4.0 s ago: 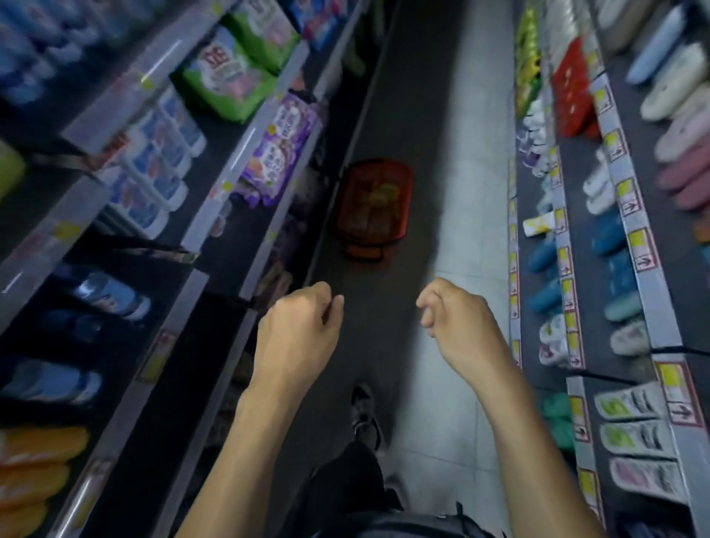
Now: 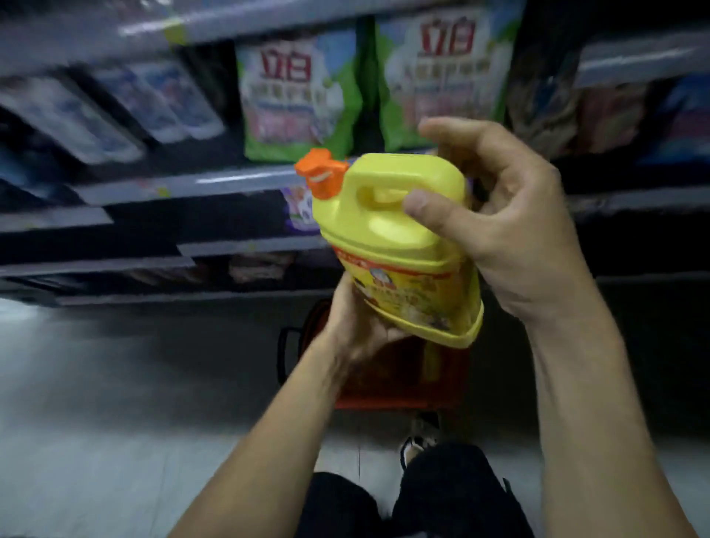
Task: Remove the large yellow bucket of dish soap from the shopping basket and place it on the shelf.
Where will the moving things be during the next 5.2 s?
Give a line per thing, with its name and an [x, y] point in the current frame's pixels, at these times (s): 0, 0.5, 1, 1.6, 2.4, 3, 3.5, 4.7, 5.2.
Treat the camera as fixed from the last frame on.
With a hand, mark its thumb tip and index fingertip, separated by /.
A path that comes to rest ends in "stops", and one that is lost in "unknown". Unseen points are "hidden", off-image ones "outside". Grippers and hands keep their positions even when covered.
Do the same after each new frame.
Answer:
large yellow dish soap jug with orange pump: [397, 253] outside hidden hidden outside outside outside outside outside
right hand: [400, 193]/[416, 129] [79, 345]/[161, 210] outside outside outside outside outside outside outside

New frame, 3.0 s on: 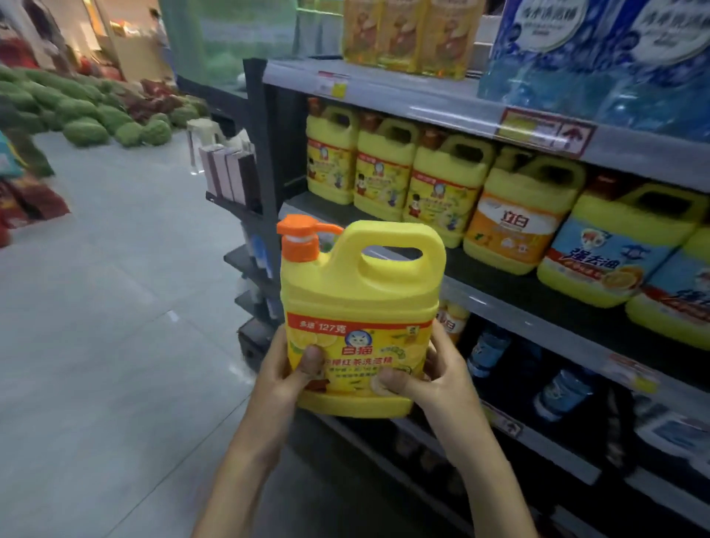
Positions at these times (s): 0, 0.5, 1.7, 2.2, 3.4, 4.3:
large yellow dish soap jug with orange pump: [359, 322] [423, 210] [429, 194] [428, 193] [423, 191] hidden
left hand: [325, 343]/[324, 316] [399, 227]/[397, 217] [402, 247]/[412, 209] [401, 244]/[411, 208] [421, 327]/[410, 333] outside
right hand: [378, 376]/[397, 313] [422, 261]/[445, 235] [424, 247]/[460, 214] [423, 248]/[463, 215] [441, 381]/[427, 381] unknown

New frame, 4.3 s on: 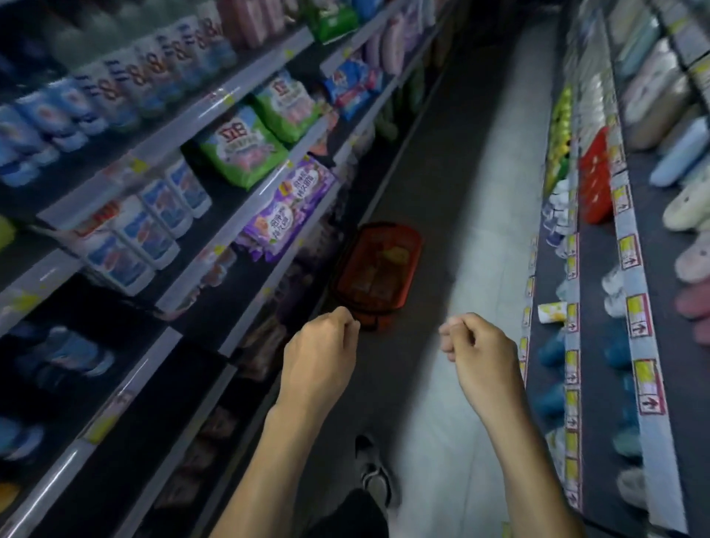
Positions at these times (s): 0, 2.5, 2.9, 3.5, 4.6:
large yellow dish soap jug with orange pump: [396, 255] [388, 246] [380, 218] [349, 92] [352, 36]
right hand: [457, 323]/[441, 337] [396, 256]/[396, 258] [386, 225]/[382, 225] [355, 42]/[346, 37] [373, 4]/[340, 2]

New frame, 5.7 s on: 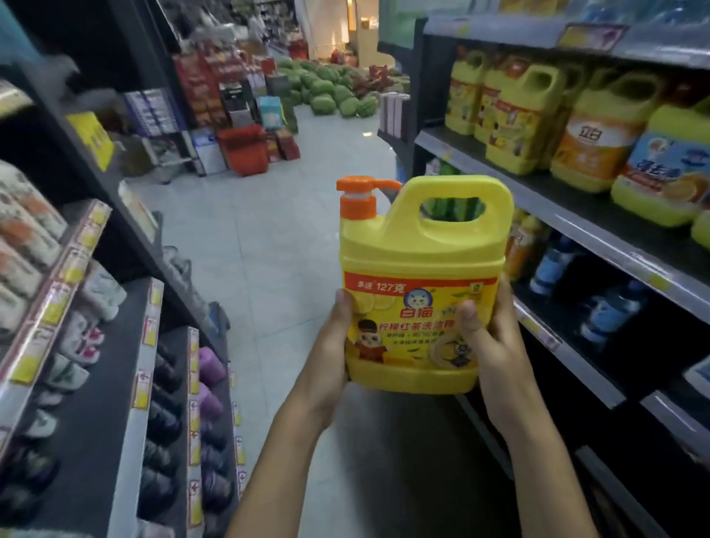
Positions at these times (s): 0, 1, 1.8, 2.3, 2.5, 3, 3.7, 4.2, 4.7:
large yellow dish soap jug with orange pump: [422, 288] [377, 127] [458, 93] [473, 102] [474, 100] [481, 110] [478, 100] stops
left hand: [348, 290]/[404, 290] [363, 135]/[382, 150] [448, 107]/[455, 105] [460, 107]/[471, 100] [463, 107]/[470, 105] [471, 132]/[471, 106] [456, 113]/[441, 91] [457, 115]/[449, 94] [458, 149]/[465, 146]
right hand: [465, 296]/[477, 251] [382, 117]/[414, 112] [458, 101]/[479, 79] [473, 105]/[506, 96] [478, 109]/[496, 97] [493, 143]/[550, 123] [473, 136]/[492, 119] [467, 136]/[484, 120] [463, 182]/[473, 186]

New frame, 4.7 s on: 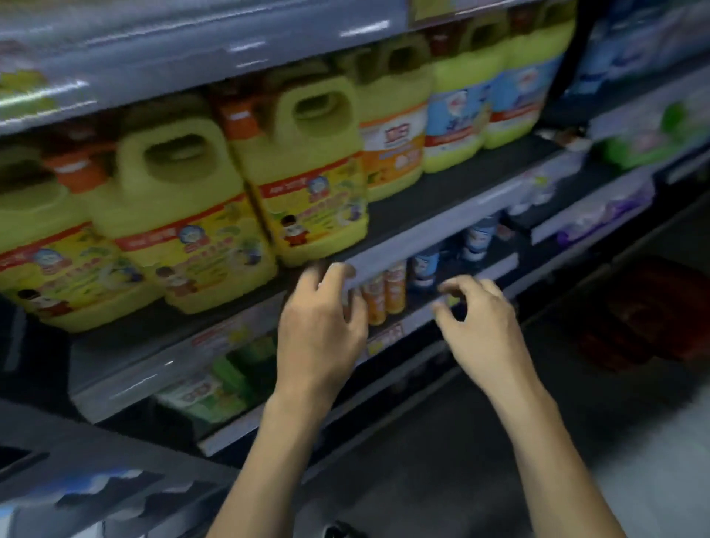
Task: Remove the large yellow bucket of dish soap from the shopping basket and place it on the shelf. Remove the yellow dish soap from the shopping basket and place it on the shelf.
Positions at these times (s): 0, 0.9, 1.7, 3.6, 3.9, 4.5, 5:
clear amber dish soap pump bottle: hidden outside outside outside [636, 332] outside outside
left hand: [353, 290]/[349, 275] outside outside unknown
right hand: [437, 298]/[440, 286] outside outside [646, 310]/[638, 313] [650, 323]/[646, 329] outside outside

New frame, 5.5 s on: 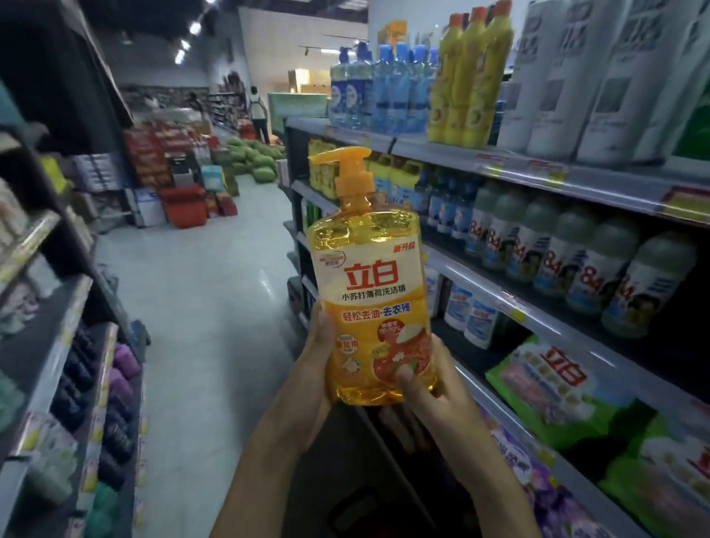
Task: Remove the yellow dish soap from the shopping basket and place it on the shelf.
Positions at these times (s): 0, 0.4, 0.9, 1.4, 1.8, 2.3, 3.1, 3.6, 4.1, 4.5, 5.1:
clear amber dish soap pump bottle: [373, 302] [245, 308] [105, 249] [160, 215] [207, 178] [212, 159] [278, 114] [300, 87] [317, 96] [328, 98] [332, 98]
left hand: [334, 313]/[359, 296] [189, 311]/[224, 297] [28, 250]/[89, 243] [115, 203]/[142, 207] [182, 168]/[198, 174] [188, 150]/[203, 152] [262, 110]/[274, 111] [286, 88]/[302, 87] [309, 99]/[319, 94] [320, 112]/[324, 97] [323, 118]/[327, 101]
right hand: [398, 363]/[398, 322] [251, 333]/[254, 306] [71, 256]/[104, 254] [153, 215]/[157, 220] [206, 176]/[208, 180] [209, 159]/[212, 161] [272, 118]/[277, 117] [296, 96]/[304, 95] [313, 103]/[318, 103] [325, 104]/[335, 105] [328, 113]/[341, 107]

